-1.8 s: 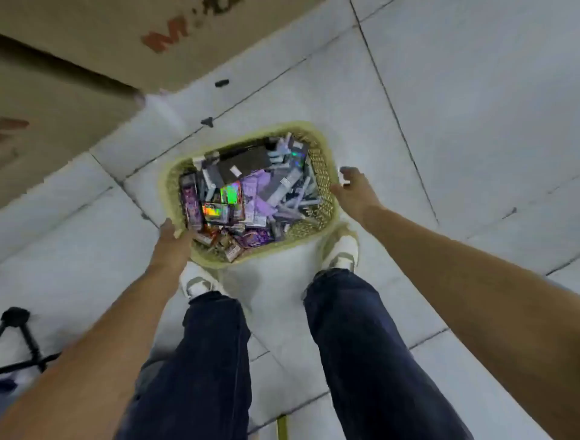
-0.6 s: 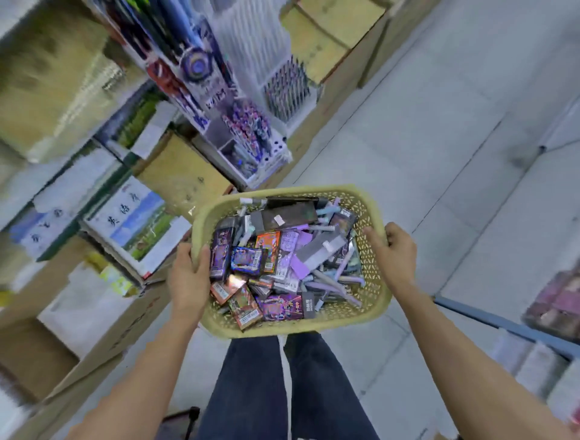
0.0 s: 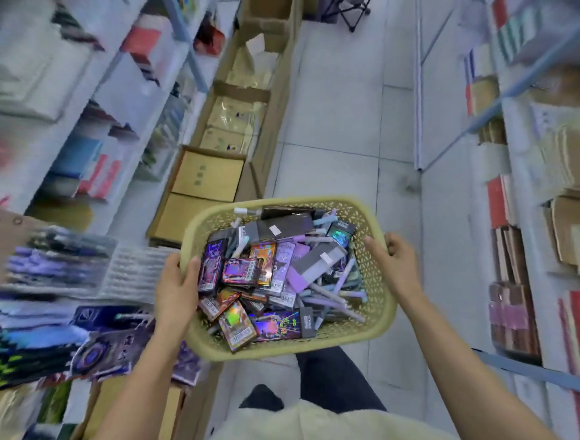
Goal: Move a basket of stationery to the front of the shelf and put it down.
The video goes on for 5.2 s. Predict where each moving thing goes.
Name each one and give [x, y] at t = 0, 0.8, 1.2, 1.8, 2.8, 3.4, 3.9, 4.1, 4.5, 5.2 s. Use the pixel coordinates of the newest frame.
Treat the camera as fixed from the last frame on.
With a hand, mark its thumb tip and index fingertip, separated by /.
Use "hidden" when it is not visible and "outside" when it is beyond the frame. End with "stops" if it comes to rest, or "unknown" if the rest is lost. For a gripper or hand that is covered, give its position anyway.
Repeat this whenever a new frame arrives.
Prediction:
yellow plastic basket of stationery: [288, 277] [345, 12] outside outside outside outside outside outside outside outside
left hand: [195, 257]/[194, 265] outside outside outside outside outside outside outside outside outside
right hand: [364, 237]/[378, 254] outside/[413, 10] outside outside outside outside outside outside outside outside

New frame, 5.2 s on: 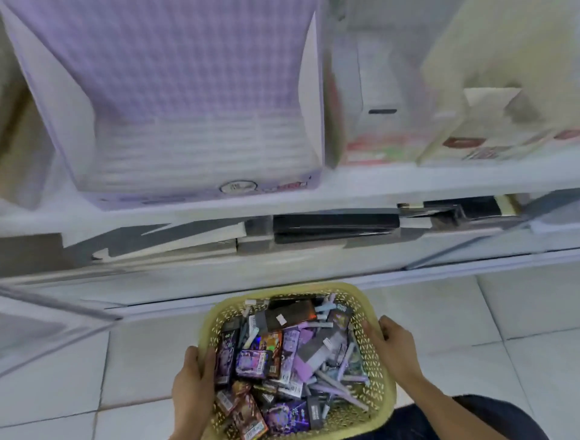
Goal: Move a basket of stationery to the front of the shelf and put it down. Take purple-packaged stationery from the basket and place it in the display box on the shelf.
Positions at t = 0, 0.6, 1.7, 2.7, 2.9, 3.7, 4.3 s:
yellow plastic basket of stationery: [297, 365] [295, 334] [300, 332] stops
purple Kuromi lead pack with grey back: [317, 352] [317, 352] [314, 347] [261, 355] [259, 356] outside outside
purple Kuromi lead pack: [288, 356] [288, 356] [288, 356] [294, 334] [298, 346] [283, 341] [230, 221]
dark holographic lead pack: [252, 364] [252, 364] [278, 341] [253, 374] [255, 379] outside [20, 422]
left hand: [210, 351]/[203, 365] [237, 325]/[234, 335] [280, 338]/[271, 318] [261, 335]/[261, 330] [259, 332]/[261, 331] [273, 346]/[272, 330] [24, 228]/[40, 214]
right hand: [364, 322]/[384, 341] [343, 303]/[354, 316] [318, 333]/[319, 329] [288, 335]/[298, 325] [302, 347]/[302, 343] [287, 289]/[278, 274] [238, 155]/[236, 122]

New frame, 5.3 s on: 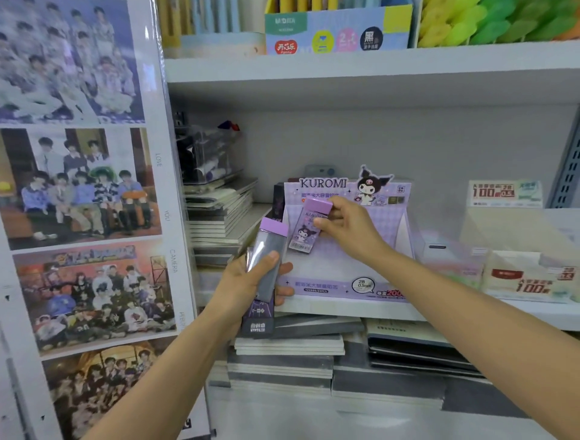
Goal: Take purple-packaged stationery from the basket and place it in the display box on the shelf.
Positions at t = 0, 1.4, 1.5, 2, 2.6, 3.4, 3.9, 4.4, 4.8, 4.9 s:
purple Kuromi lead pack with grey back: [266, 259] [306, 249] [308, 247] [328, 217] [304, 231] stops
dark holographic lead pack: [258, 304] [275, 297] [269, 290] [264, 288] [267, 281] [271, 281] [296, 249] [334, 237] [335, 228] [334, 229]
left hand: [277, 254]/[279, 250] [297, 254]/[316, 260] [306, 257]/[306, 256] [276, 266]/[287, 262] [285, 283]/[283, 258] [286, 285]/[277, 269] [289, 275]/[285, 262] [315, 261]/[307, 240] [321, 313]/[323, 273] [322, 311]/[324, 271]
right hand: [316, 222]/[315, 210] [328, 223]/[325, 210] [329, 216]/[323, 215] [344, 203]/[347, 181] [311, 221]/[307, 206] [310, 221]/[305, 206] [330, 242]/[330, 233] [342, 209]/[337, 196] [347, 213]/[345, 204] [345, 213]/[343, 205]

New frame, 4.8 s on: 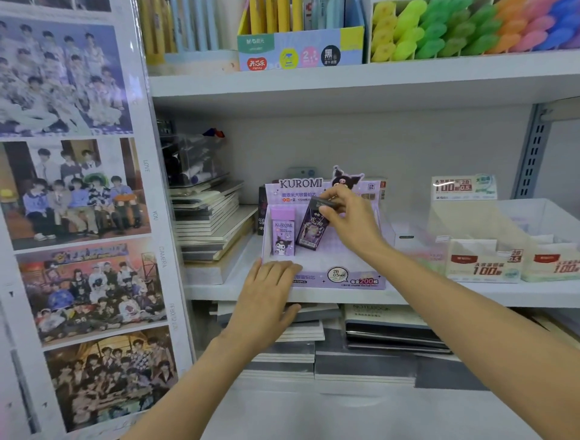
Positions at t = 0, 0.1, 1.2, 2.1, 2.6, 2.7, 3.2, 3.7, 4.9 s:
left hand: [300, 301]/[300, 264] [300, 299]/[301, 262] outside outside outside outside outside outside outside
right hand: [322, 209]/[320, 202] [320, 209]/[318, 203] outside outside outside outside outside outside outside

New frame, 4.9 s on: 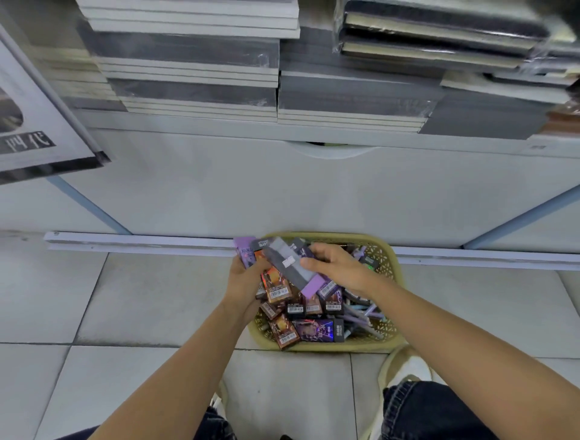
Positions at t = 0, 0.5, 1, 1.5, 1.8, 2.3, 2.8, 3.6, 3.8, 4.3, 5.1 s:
purple Kuromi lead pack: [247, 254] [230, 214] hidden hidden hidden hidden hidden hidden hidden hidden hidden
orange holographic lead pack: [272, 277] [256, 237] outside hidden hidden hidden hidden hidden hidden hidden hidden
purple Kuromi lead pack with dark back: [294, 267] [268, 253] hidden hidden hidden hidden hidden hidden hidden hidden hidden
black and purple holographic lead pack: [314, 265] [314, 231] hidden hidden outside outside hidden hidden hidden hidden hidden
left hand: [271, 263]/[270, 254] [269, 225]/[262, 212] outside unknown
right hand: [302, 261]/[299, 260] [309, 221]/[302, 203] unknown

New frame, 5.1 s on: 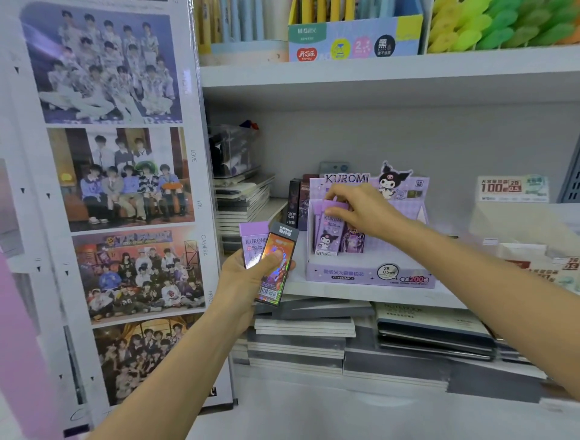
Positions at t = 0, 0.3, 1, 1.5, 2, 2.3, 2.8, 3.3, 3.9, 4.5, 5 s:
purple Kuromi lead pack: [255, 246] [258, 246] [305, 258] [313, 262] [314, 264] [325, 262] [329, 218] [329, 229] [326, 231] hidden hidden
orange holographic lead pack: [275, 265] [280, 265] [371, 200] [357, 229] [355, 230] [352, 241] [352, 241] [352, 241] [352, 241] hidden hidden
purple Kuromi lead pack with dark back: [330, 230] [325, 229] [351, 222] [351, 222] [351, 222] [351, 222] hidden hidden hidden hidden hidden
left hand: [282, 252]/[281, 245] [285, 254]/[284, 247] [313, 244]/[320, 243] [322, 250]/[326, 245] [326, 253]/[324, 247] [335, 251]/[333, 245] [317, 305]/[322, 254] [311, 301]/[323, 260] [315, 305]/[326, 266] outside outside
right hand: [323, 210]/[325, 201] [324, 212]/[321, 205] [383, 182]/[382, 175] [359, 215]/[357, 209] [360, 205]/[361, 195] [328, 233]/[325, 235] [340, 199]/[339, 200] [334, 208]/[332, 204] [330, 227]/[325, 204] outside outside

